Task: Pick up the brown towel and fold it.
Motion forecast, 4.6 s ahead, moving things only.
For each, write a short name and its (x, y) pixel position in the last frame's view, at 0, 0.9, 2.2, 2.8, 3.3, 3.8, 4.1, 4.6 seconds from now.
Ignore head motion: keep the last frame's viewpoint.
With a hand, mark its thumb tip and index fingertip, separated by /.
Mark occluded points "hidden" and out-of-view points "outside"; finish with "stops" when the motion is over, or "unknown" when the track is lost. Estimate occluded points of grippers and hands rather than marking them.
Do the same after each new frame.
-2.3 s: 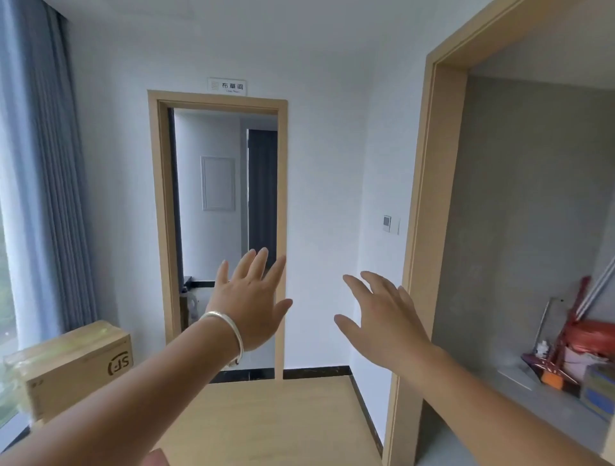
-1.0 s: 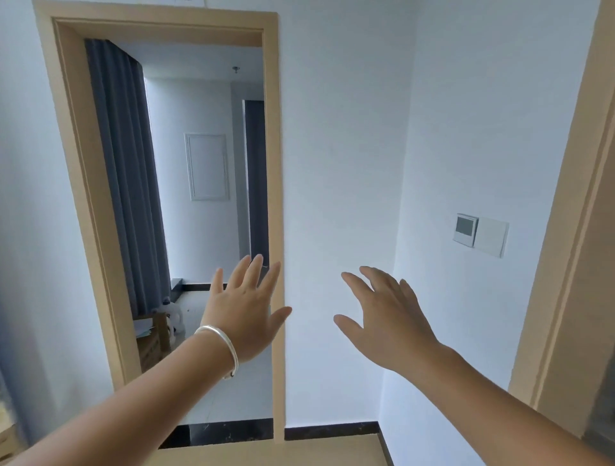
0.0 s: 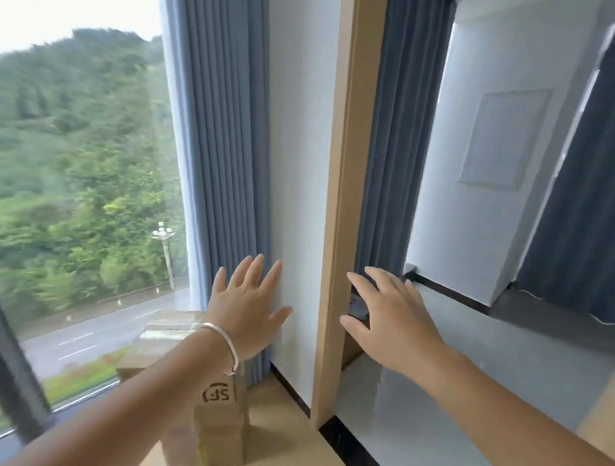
left hand: (291, 300)/(278, 253) (75, 421)/(47, 398) outside outside outside outside outside outside
right hand: (341, 311)/(349, 268) (138, 380)/(134, 351) outside outside outside outside outside outside

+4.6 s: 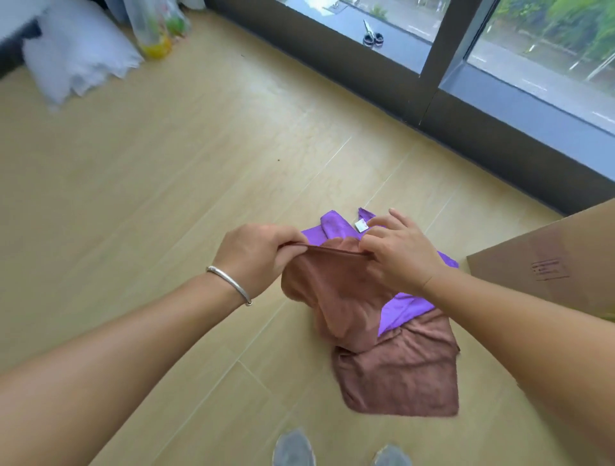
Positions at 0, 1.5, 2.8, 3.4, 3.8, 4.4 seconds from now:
brown towel: (338, 293) outside (256, 455) (267, 403) (267, 402) (247, 376)
left hand: (304, 245)/(306, 244) outside outside (183, 418)/(179, 408) (214, 408)/(211, 404) (161, 391)/(156, 388)
right hand: (375, 266)/(365, 258) outside (270, 384)/(274, 375) (247, 332)/(238, 329) (254, 345)/(245, 331) (230, 307)/(224, 302)

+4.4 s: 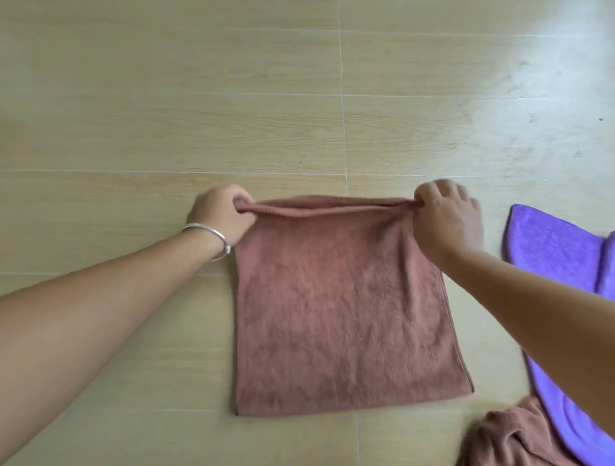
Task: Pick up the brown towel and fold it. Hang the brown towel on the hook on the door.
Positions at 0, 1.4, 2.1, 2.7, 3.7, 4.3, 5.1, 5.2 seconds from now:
brown towel: (344, 307) (321, 217) (420, 111) hidden hidden hidden hidden hidden
left hand: (253, 214)/(252, 205) (245, 288)/(260, 276) outside unknown
right hand: (422, 209)/(418, 197) (396, 303)/(375, 288) outside unknown

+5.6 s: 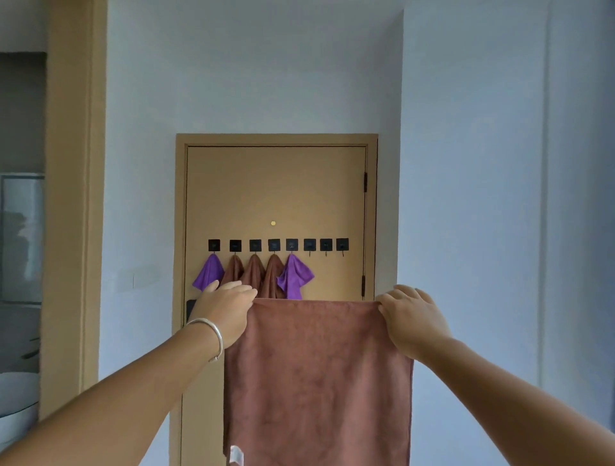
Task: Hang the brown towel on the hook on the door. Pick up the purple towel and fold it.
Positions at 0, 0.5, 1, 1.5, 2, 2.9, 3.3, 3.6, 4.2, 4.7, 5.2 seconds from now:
brown towel: (319, 384) (321, 295) (298, 268) (301, 261) (315, 256) (307, 259) (306, 260) (307, 263) (307, 263) (307, 263) hidden
left hand: (239, 299)/(254, 293) (269, 272)/(274, 275) (279, 254)/(280, 258) (281, 249)/(280, 253) (287, 252)/(295, 249) (302, 261)/(303, 263) (302, 275)/(305, 266) (304, 283)/(305, 271) (324, 259)/(326, 247) (355, 267)/(358, 249) (372, 286)/(376, 258)
right hand: (382, 302)/(375, 305) (356, 271)/(352, 274) (339, 256)/(337, 255) (333, 248)/(331, 247) (335, 250)/(331, 250) (317, 262)/(316, 260) (314, 267)/(314, 262) (316, 280)/(316, 269) (333, 269)/(336, 257) (354, 267)/(366, 255) (368, 294)/(384, 278)

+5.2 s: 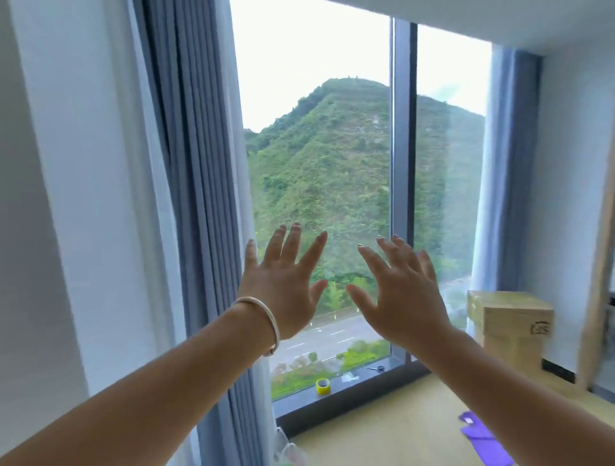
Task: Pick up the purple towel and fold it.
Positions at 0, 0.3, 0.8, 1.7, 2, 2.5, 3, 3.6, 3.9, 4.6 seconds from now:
left hand: (327, 275)/(323, 226) (515, 272)/(513, 221) outside outside outside outside outside outside (606, 235)/(594, 224) (527, 289)/(512, 282)
right hand: (349, 284)/(362, 246) (540, 280)/(554, 244) outside outside outside outside outside outside outside (539, 281)/(526, 274)

